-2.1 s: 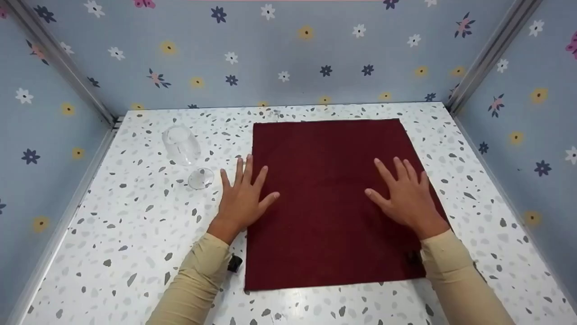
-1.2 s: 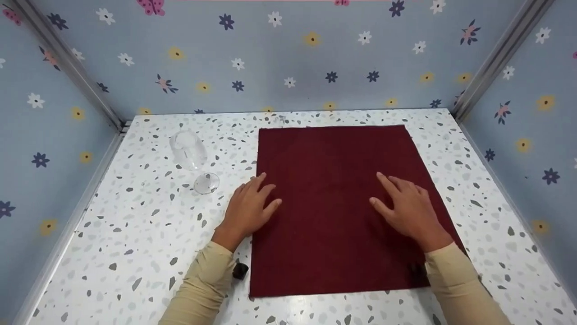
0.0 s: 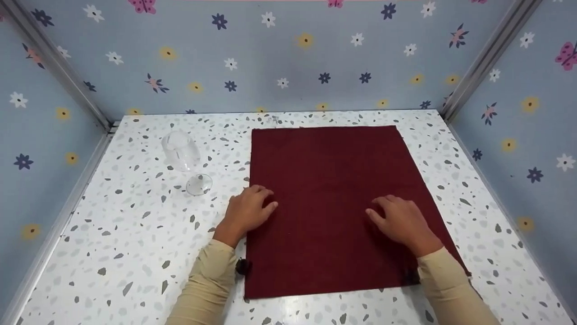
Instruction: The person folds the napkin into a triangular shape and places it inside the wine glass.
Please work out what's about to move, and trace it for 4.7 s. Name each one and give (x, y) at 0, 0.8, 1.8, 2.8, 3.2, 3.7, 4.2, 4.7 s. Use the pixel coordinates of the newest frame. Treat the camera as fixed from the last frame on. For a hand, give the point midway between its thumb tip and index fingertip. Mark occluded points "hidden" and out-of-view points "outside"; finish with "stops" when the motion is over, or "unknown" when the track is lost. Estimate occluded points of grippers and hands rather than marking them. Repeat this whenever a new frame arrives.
right hand: (364, 203) (362, 212) (364, 196) (367, 175) (370, 165) (373, 153) (376, 152) (382, 149)

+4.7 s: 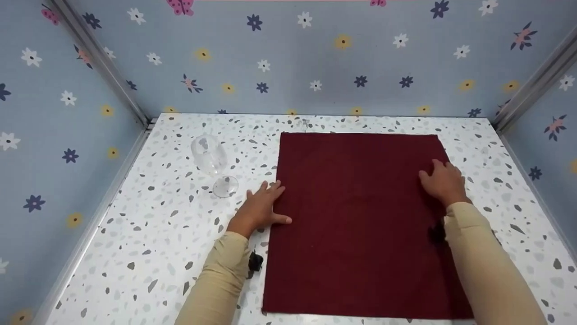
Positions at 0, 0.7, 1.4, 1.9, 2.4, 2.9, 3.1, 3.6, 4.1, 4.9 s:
right hand: (420, 161) (426, 162) (428, 161) (426, 159) (423, 156) (430, 153) (430, 153) (428, 152) (424, 152) (423, 154)

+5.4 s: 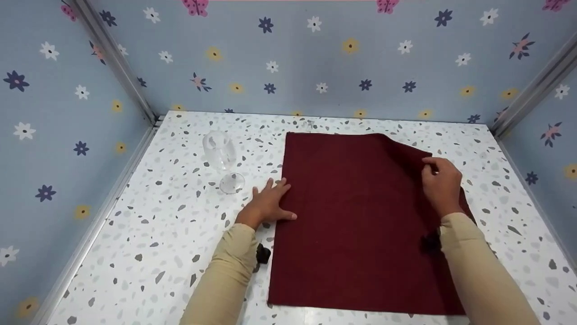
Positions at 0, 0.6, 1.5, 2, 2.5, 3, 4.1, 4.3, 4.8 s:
right hand: (419, 158) (411, 156) (400, 160) (388, 168) (373, 177) (369, 182) (347, 191) (344, 193) (336, 199)

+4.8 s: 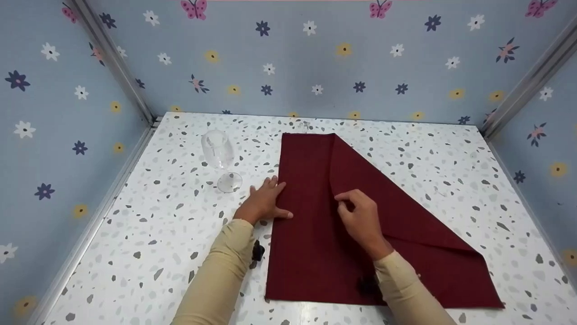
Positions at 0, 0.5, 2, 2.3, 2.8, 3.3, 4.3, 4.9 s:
right hand: (331, 196) (327, 201) (321, 217) (319, 220) (314, 228) (311, 236) (309, 243) (303, 248)

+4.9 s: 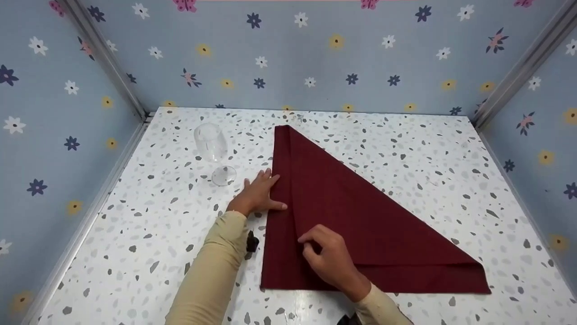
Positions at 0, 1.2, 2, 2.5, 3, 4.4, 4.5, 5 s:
right hand: (297, 238) (281, 250) (272, 259) (267, 267) (266, 271) (261, 285) (262, 285) (261, 279)

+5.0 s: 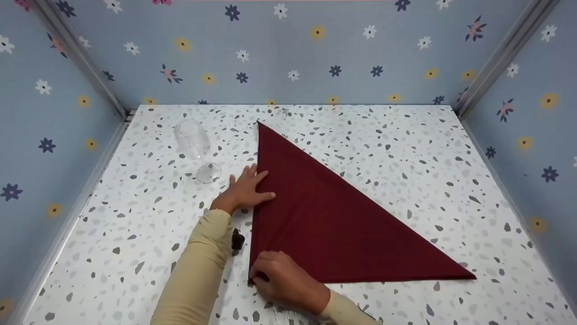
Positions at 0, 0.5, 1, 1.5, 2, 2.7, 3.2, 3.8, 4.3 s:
right hand: (248, 274) (243, 280) (245, 275) (244, 271) (239, 274) (260, 254) (284, 241) (313, 227) (314, 232)

